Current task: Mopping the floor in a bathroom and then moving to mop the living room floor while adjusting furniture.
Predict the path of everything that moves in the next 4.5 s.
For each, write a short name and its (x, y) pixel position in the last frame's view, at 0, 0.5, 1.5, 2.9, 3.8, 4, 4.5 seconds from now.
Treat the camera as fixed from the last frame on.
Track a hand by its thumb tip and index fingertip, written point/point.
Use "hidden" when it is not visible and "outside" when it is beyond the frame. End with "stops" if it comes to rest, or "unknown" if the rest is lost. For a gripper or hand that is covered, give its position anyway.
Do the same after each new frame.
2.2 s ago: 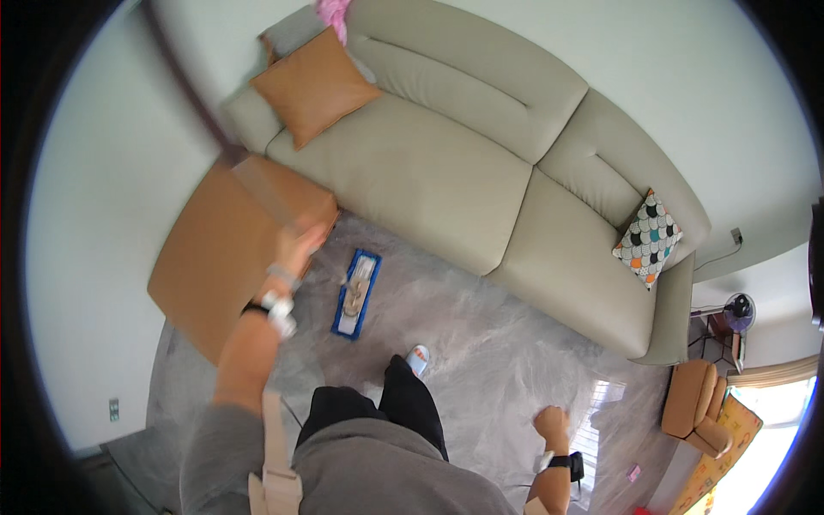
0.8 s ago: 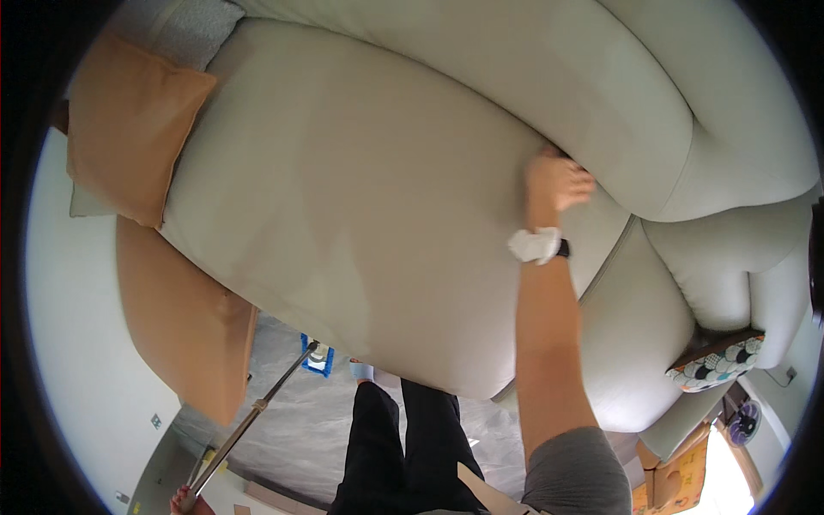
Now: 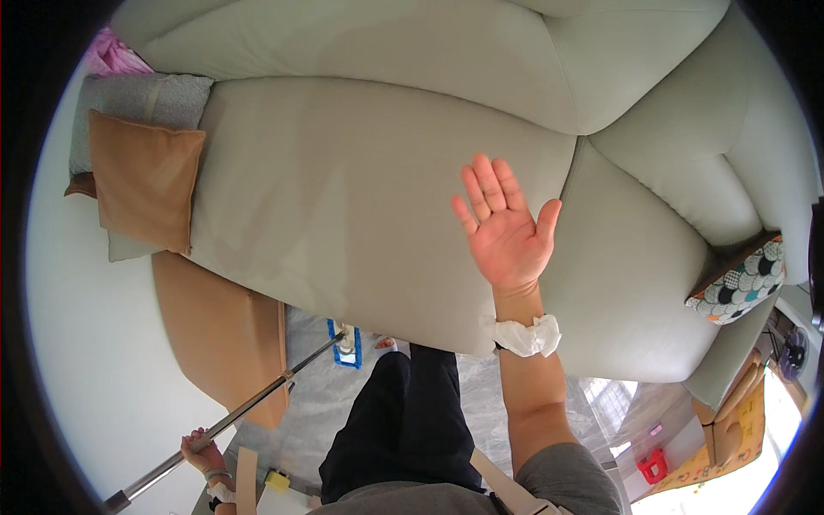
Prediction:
blue flat mop with metal handle: (345, 340) (339, 337) (298, 374) outside outside outside outside
left hand: (182, 437)/(190, 441) (194, 457)/(202, 459) (201, 460)/(207, 461) outside outside outside outside
right hand: (559, 198)/(496, 160) (500, 120)/(510, 117) (391, 306)/(389, 296) (373, 478)/(374, 478) (306, 503)/(305, 503) (359, 498)/(361, 498) (366, 501)/(365, 499)

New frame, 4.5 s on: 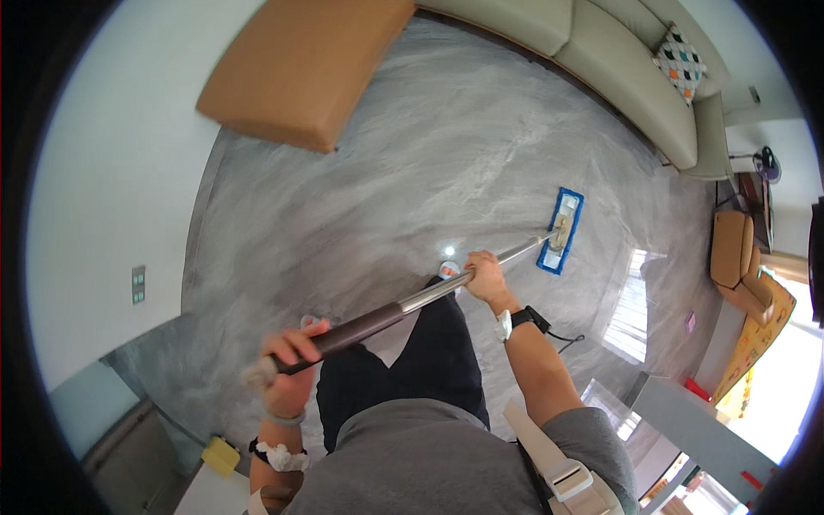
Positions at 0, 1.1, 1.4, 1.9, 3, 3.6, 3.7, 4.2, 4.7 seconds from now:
blue flat mop with metal handle: (560, 232) (118, 292) (127, 376) (137, 308) (258, 392) outside outside (258, 498) (185, 435)
left hand: (284, 384)/(291, 364) (141, 489)/(149, 490) unknown
right hand: (466, 275)/(464, 267) (189, 354)/(187, 346) (181, 449)/(179, 445) (170, 418)/(169, 413) (178, 406)/(180, 401) (353, 475)/(355, 474) (345, 484)/(345, 483) (233, 445)/(232, 443) (126, 419)/(128, 416)

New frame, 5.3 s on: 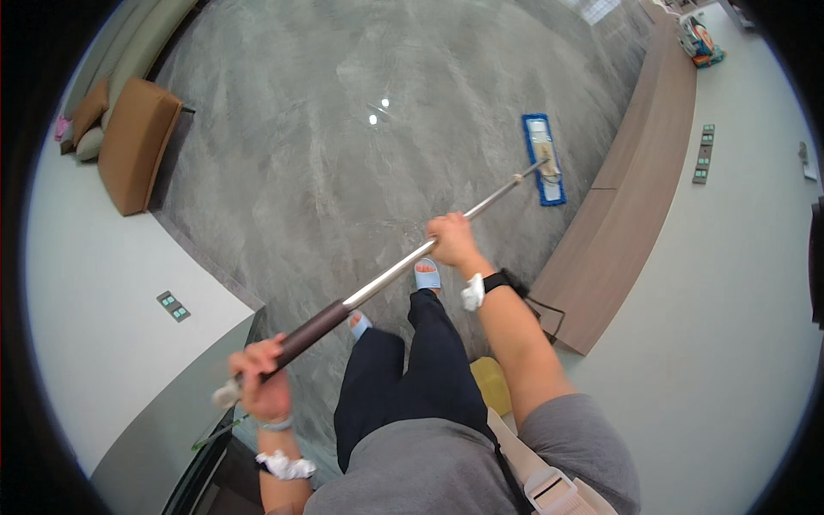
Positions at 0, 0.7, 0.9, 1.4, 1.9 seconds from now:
blue flat mop with metal handle: (543, 160) (286, 375) (244, 411) (425, 445) (304, 485)
left hand: (253, 373)/(257, 374) outside outside outside outside
right hand: (431, 246)/(433, 241) (269, 432)/(267, 427) (242, 458)/(241, 453) (331, 434)/(332, 428) (325, 438)/(321, 437)

